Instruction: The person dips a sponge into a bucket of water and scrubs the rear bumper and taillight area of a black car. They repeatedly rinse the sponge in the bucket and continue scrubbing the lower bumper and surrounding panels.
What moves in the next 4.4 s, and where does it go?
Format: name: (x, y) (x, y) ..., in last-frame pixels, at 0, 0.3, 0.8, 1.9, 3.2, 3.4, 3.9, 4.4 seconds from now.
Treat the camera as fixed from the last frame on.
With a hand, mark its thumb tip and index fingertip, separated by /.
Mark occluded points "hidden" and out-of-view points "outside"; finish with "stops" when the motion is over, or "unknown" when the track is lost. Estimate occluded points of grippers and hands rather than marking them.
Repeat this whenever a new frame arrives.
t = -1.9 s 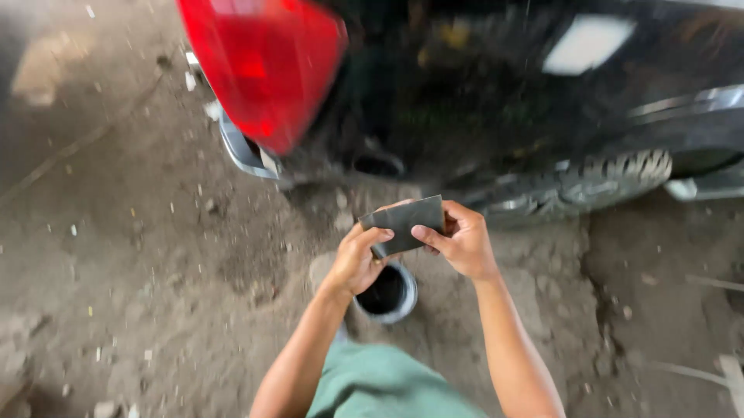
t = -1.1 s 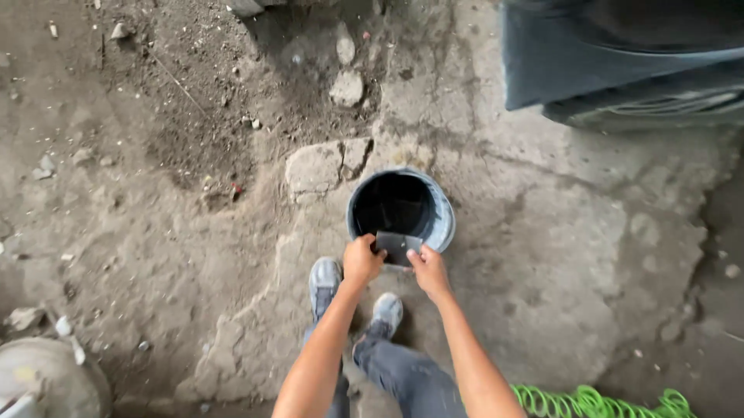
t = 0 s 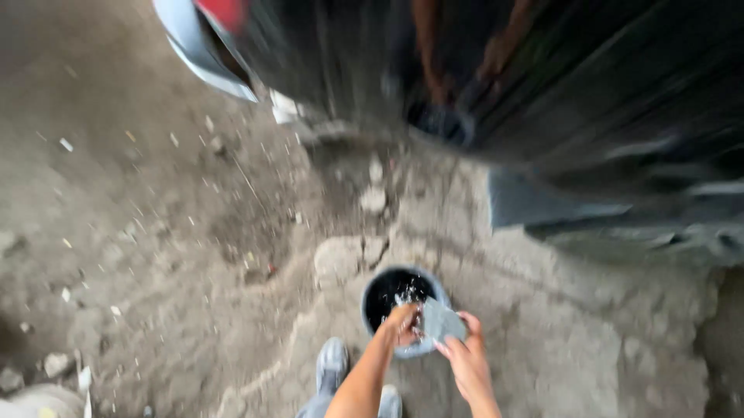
gray sandpaper sheet: (442, 322) (492, 316) (448, 290) outside outside outside outside outside
left hand: (420, 307)/(426, 312) (472, 207)/(471, 220) unknown
right hand: (450, 341)/(457, 315) (486, 337)/(498, 298) (451, 294)/(466, 274) outside outside outside outside outside

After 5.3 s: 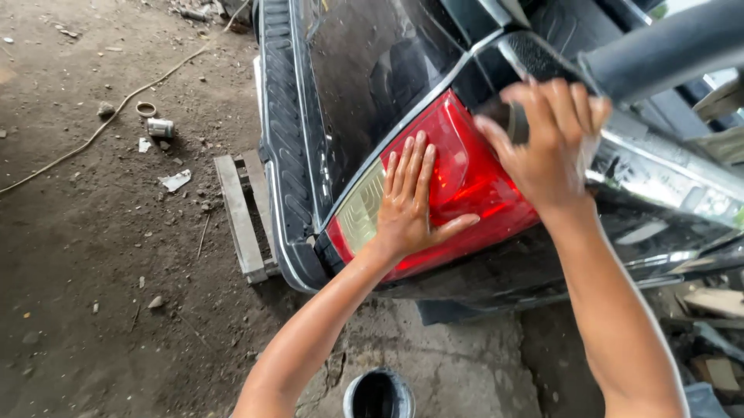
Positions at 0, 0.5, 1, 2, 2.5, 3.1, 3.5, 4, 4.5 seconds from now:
gray sandpaper sheet: (514, 118) (503, 69) (506, 115) (672, 224) (542, 152) (575, 226) (575, 228) (537, 145) (497, 104)
left hand: (476, 217)/(429, 145) (479, 221)/(433, 145) (477, 226)/(432, 151) (478, 221)/(440, 152) (477, 222)/(440, 151) (473, 221)/(439, 151) (473, 222)/(441, 153) (475, 225)/(435, 155) (471, 228)/(431, 158)
right hand: (481, 114)/(505, 97) (481, 90)/(507, 62) (478, 124)/(508, 106) (666, 218)/(700, 206) (519, 178)/(532, 146) (545, 223)/(558, 198) (543, 224)/(557, 202) (488, 146)/(507, 102) (457, 98)/(478, 55)

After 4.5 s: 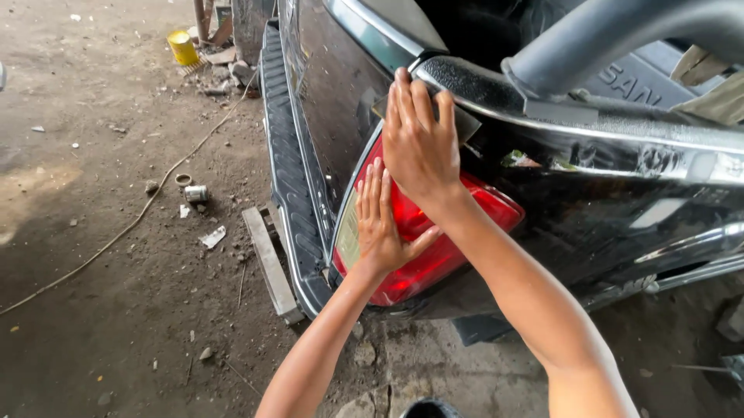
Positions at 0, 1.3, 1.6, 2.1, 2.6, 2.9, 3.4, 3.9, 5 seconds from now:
gray sandpaper sheet: (430, 118) (462, 147) (485, 165) (518, 191) (529, 210) (534, 219) (557, 259) (526, 255) (497, 269)
right hand: (396, 120)/(403, 83) (427, 161)/(430, 124) (560, 180)/(576, 158) (528, 192)/(540, 168) (571, 226)/(604, 192) (533, 243)/(563, 208) (550, 266)/(571, 252) (514, 238)/(533, 247) (493, 250)/(511, 257)

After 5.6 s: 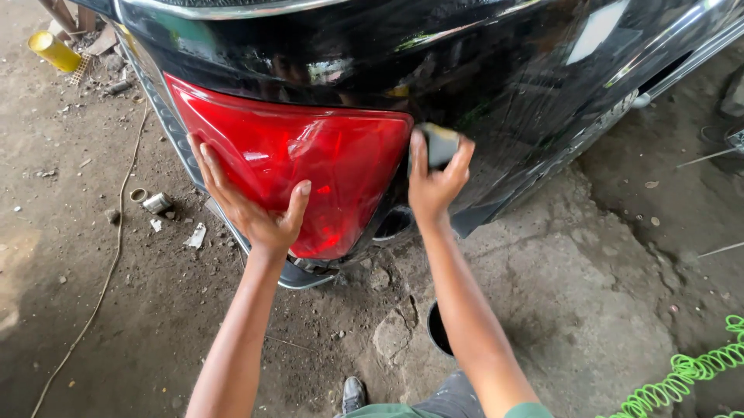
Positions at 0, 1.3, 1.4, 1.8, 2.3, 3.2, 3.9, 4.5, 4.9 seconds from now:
gray sandpaper sheet: (438, 146) (377, 125) (329, 130) (219, 113) (440, 137) (429, 161) (389, 225) (359, 259) (354, 267)
left hand: (307, 180)/(202, 147) (304, 181)/(196, 149) (305, 180)/(197, 147) (310, 184)/(204, 152) (305, 184)/(199, 143) (299, 182)/(187, 147) (295, 184)/(185, 149) (300, 180)/(191, 149) (301, 182)/(193, 144)
right hand: (416, 133)/(443, 133) (342, 115)/(339, 103) (316, 114)/(303, 102) (236, 102)/(238, 102) (415, 129)/(424, 123) (404, 159)/(413, 156) (378, 207)/(384, 203) (354, 248)/(361, 244) (348, 256)/(354, 252)

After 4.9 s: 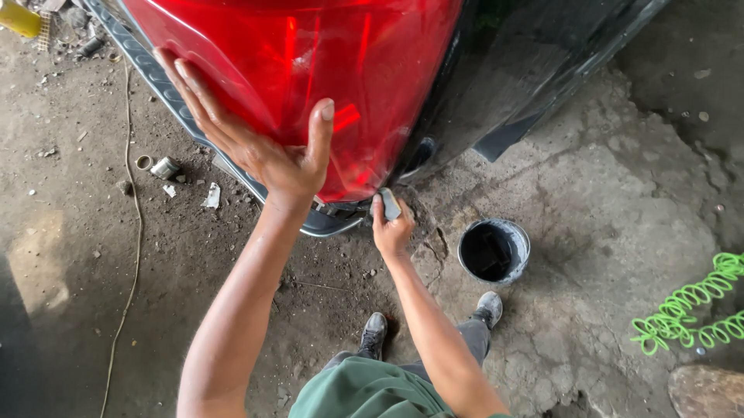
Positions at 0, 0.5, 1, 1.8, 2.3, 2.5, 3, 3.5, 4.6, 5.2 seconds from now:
gray sandpaper sheet: (389, 204) (387, 205) (418, 176) (403, 187) (424, 138) (470, 37) (475, 41) (459, 67) (483, 10) outside
left hand: (323, 106)/(185, 71) (324, 100)/(189, 76) (324, 100)/(189, 76) (330, 93)/(192, 65) (325, 95)/(186, 61) (322, 94)/(184, 65) (317, 93)/(180, 63) (312, 90)/(169, 56) (308, 93)/(161, 63) (313, 92)/(164, 55)
right hand: (381, 193)/(386, 188) (383, 197)/(389, 194) (403, 167)/(406, 166) (388, 182)/(398, 178) (409, 134)/(421, 124) (435, 57)/(454, 54) (441, 41)/(470, 36) (438, 54)/(457, 49) (448, 6)/(463, 9) outside

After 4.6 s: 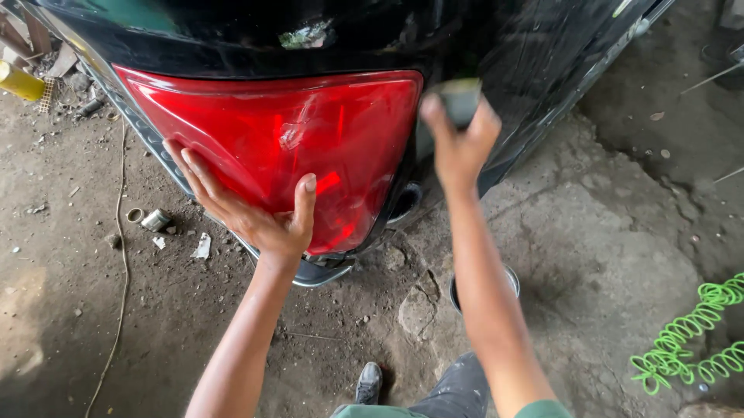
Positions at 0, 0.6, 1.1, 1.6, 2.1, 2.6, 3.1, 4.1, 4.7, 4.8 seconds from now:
gray sandpaper sheet: (453, 104) (462, 81) (462, 68) (453, 112) (442, 136) (390, 231) (389, 228) (415, 187) (403, 189) (412, 162)
right hand: (425, 102)/(437, 103) (436, 80)/(449, 82) (433, 72)/(449, 72) (424, 117)/(438, 118) (418, 134)/(425, 134) (376, 230)/(390, 223) (375, 232)/(395, 225) (389, 191)/(399, 188) (387, 183)/(399, 177) (392, 164)/(407, 156)

